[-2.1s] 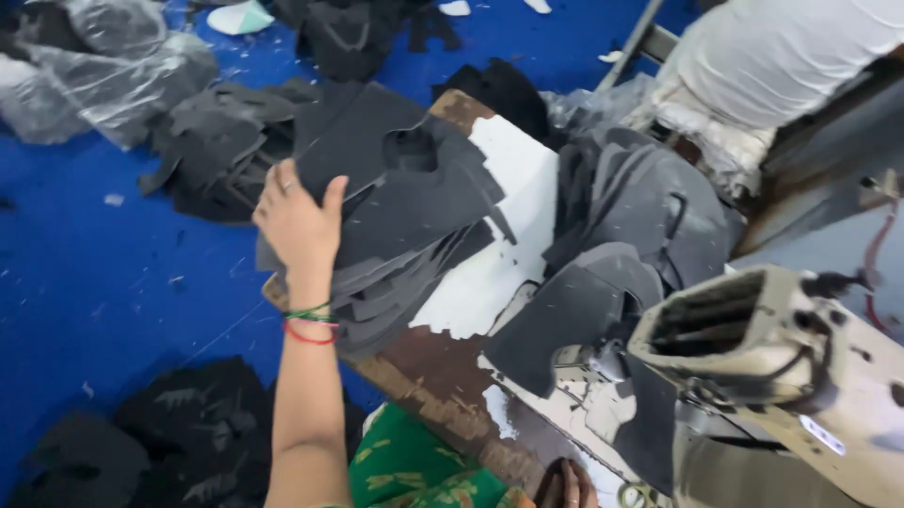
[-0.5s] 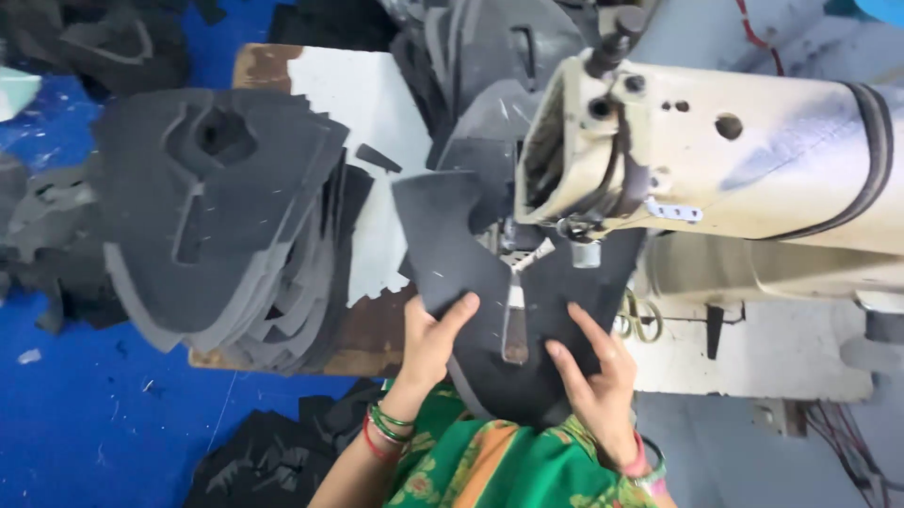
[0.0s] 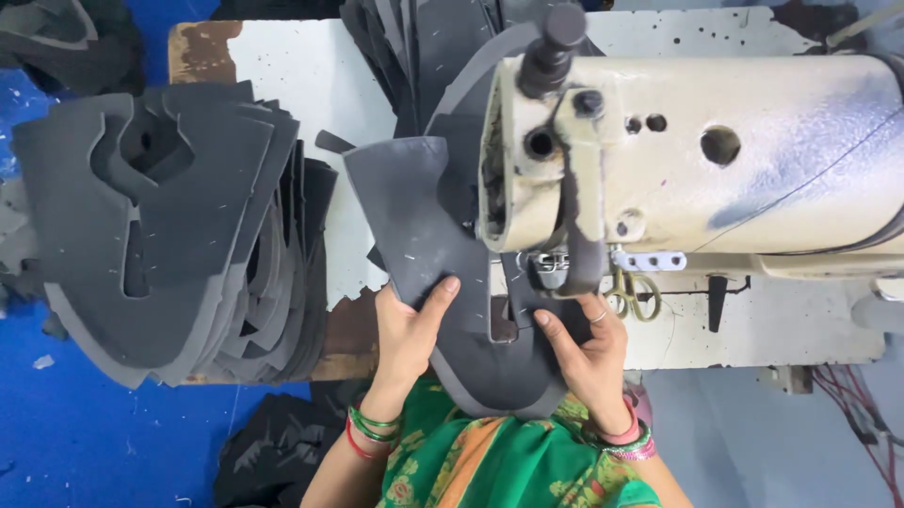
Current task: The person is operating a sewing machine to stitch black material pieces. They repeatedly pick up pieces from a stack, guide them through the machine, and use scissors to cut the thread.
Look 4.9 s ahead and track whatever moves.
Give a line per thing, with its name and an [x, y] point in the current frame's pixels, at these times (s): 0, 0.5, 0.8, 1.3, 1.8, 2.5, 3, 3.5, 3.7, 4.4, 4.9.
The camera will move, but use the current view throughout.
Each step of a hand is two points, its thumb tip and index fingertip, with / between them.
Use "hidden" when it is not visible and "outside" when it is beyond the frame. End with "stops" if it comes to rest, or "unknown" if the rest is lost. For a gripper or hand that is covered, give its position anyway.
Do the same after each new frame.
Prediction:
black fabric shoe upper: [480, 282] [474, 277] [472, 272] [469, 253] [464, 245] [464, 245] [464, 245] [464, 245] [464, 245] [455, 242] [457, 222]
black fabric shoe upper: [473, 113] hidden hidden hidden hidden hidden [491, 14] [442, 34] stops
brass-handled scissors: [626, 282] [626, 282] [626, 282] [626, 282] [620, 257] [606, 294] [547, 319] [604, 278] [621, 306] stops
left hand: [452, 279]/[448, 268] [451, 268]/[444, 261] [452, 258]/[445, 250] [411, 230]/[415, 220] [400, 120]/[400, 106] [419, 86]/[429, 72] [422, 92]/[410, 98] [343, 219]/[339, 184] [415, 302]/[368, 251] [467, 293]/[441, 250] [468, 268]/[440, 228]
right hand: [537, 311]/[551, 285] [535, 302]/[557, 263] [541, 291]/[555, 272] [565, 287]/[565, 278] [618, 281]/[645, 248] [668, 344]/[616, 307] [542, 342]/[535, 311] [596, 299]/[618, 281] [583, 311]/[593, 289] [513, 336]/[484, 278] [520, 319]/[498, 278]

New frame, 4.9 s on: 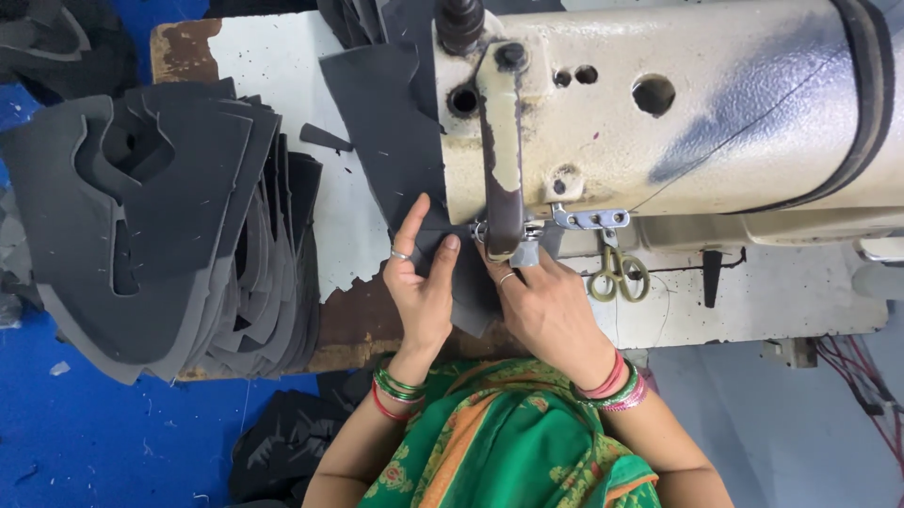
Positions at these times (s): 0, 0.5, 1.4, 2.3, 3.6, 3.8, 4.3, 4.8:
black fabric shoe upper: [445, 198] [429, 176] [459, 224] [473, 256] [433, 238] [431, 224] [417, 178] [383, 221]
left hand: [455, 240]/[426, 201] [437, 211]/[425, 169] [390, 265]/[350, 202] [456, 247]/[421, 182] [421, 204]/[424, 187] [421, 195]/[424, 177] [411, 154]/[416, 139] [296, 170]/[267, 131]
right hand: [508, 288]/[483, 247] [497, 283]/[490, 269] [519, 267]/[500, 246] [513, 266]/[496, 245] [484, 294]/[458, 265] [489, 285]/[461, 254] [497, 266]/[470, 236] [570, 285]/[573, 255]

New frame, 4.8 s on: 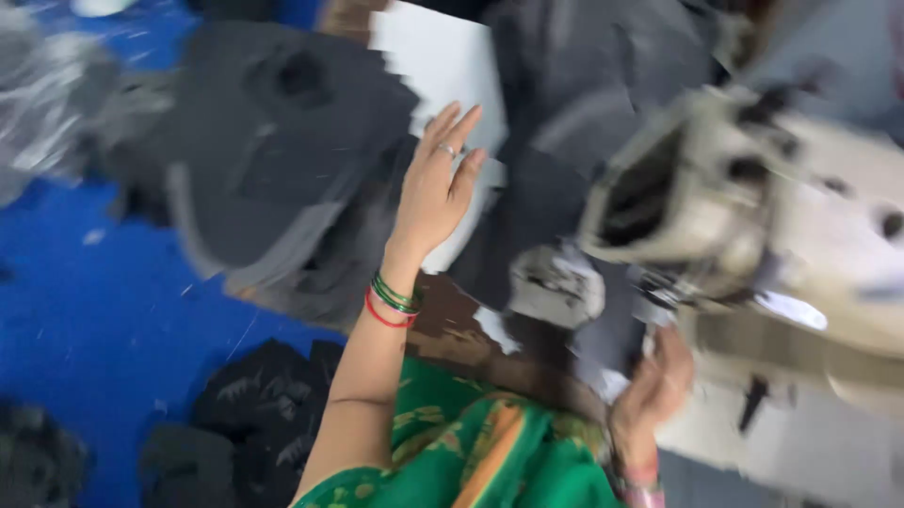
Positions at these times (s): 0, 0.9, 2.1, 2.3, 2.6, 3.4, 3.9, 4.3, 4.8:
black fabric shoe upper: [565, 212] [565, 212] [565, 212] [565, 212] [565, 212] [565, 212] [565, 212] [565, 212] [631, 164]
black fabric shoe upper: [275, 141] [280, 136] [583, 389] [603, 383] [582, 339] [593, 303] [595, 287] stops
brass-handled scissors: [683, 368] [683, 368] [683, 368] [683, 368] [683, 368] [683, 368] [683, 368] [683, 368] [673, 348]
left hand: [473, 152]/[470, 111] [275, 144]/[165, 122] [524, 422]/[542, 398] [556, 375]/[562, 346] [537, 315]/[543, 304] [550, 274]/[543, 271] [556, 256]/[548, 251] [506, 229]/[516, 236] [508, 118]/[512, 121]
right hand: [645, 358]/[659, 333] [590, 369]/[592, 358] [646, 394]/[646, 371] unknown

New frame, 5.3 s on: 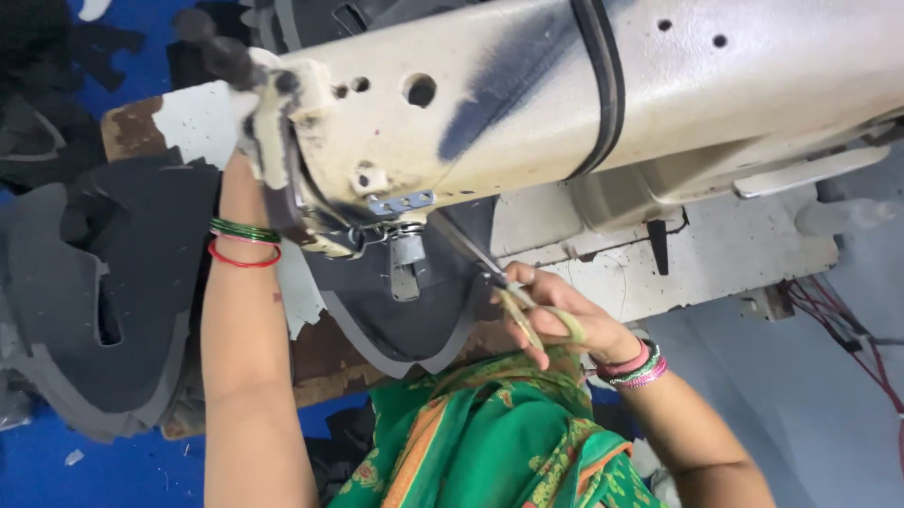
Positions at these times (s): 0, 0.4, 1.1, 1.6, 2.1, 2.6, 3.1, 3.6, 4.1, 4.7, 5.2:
black fabric shoe upper: [353, 84] [373, 25] [256, 123] stops
black fabric shoe upper: [403, 261] [403, 261] [403, 261] [387, 250] [381, 234] [376, 218] [362, 196] [370, 205] [388, 239] [400, 241] [399, 246]
brass-handled scissors: [501, 282] [480, 296] [568, 248] [561, 257] stops
left hand: [283, 95]/[295, 81] [340, 112]/[334, 112] [292, 253]/[278, 214] [397, 286]/[354, 251] [395, 266]/[349, 228] [390, 244]/[346, 207] [377, 224]/[340, 187] [374, 207]/[360, 148] [396, 193]/[424, 151] [417, 312]/[358, 273] [407, 262]/[362, 222]
right hand: [540, 311]/[503, 287] [468, 310]/[464, 292] [570, 260]/[582, 235] [446, 324]/[407, 279] [423, 303]/[400, 261] [421, 292]/[406, 247] [441, 280]/[421, 257] [429, 279]/[408, 249] [408, 290]/[392, 246] [454, 265]/[412, 240] [452, 261]/[412, 242]

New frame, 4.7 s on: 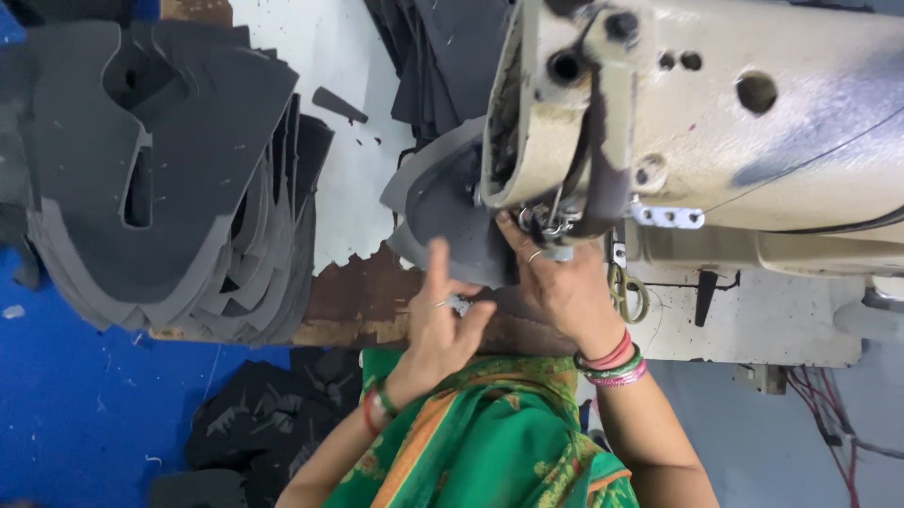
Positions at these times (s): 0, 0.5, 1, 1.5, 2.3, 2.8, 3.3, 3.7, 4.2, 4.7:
black fabric shoe upper: [480, 212] [479, 218] [488, 232] [481, 235] [474, 216] [470, 183] [462, 159] [464, 130] [455, 156] [455, 156]
black fabric shoe upper: [141, 169] [141, 169] [141, 169] [141, 169] [141, 169] [141, 169] [141, 169] [141, 169] [141, 169] [164, 154]
left hand: [478, 291]/[426, 232] [485, 238]/[451, 181] [471, 216]/[472, 144] [473, 225]/[458, 167] [458, 189]/[463, 171] [456, 159]/[463, 142] [460, 128]/[462, 110] [447, 100]/[451, 81] [14, 166]/outside [128, 168]/[54, 181]
right hand: [529, 254]/[501, 216] [532, 251]/[502, 219] [529, 250]/[496, 213] [500, 240]/[501, 207] [493, 288]/[492, 253] [506, 271]/[489, 235] [506, 243]/[498, 226] [511, 244]/[499, 224] unknown

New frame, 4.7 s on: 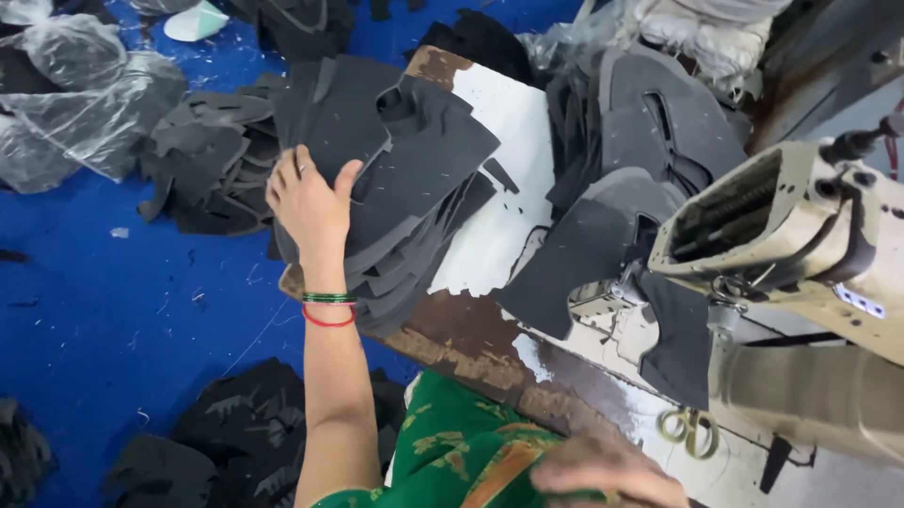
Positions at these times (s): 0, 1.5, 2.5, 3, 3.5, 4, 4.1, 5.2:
black fabric shoe upper: [374, 162] [621, 356] [630, 321] [629, 327] [628, 309] stops
brass-handled scissors: [692, 416] [692, 416] [692, 416] [692, 416] [694, 402] [731, 405] [713, 393] [718, 407]
left hand: [353, 162]/[299, 150] [580, 345]/[584, 332] [585, 306]/[575, 299] [539, 253]/[538, 253] [520, 201]/[521, 208] [586, 156]/[584, 159] [590, 154]/[588, 155] [577, 324]/[559, 269]
right hand: outside/[546, 482] [640, 426]/[671, 402] [657, 372]/[668, 361] [688, 396]/[698, 382] [672, 424]/[703, 410] [768, 471]/[699, 406] [746, 437]/[686, 396] [703, 410]/[726, 396]

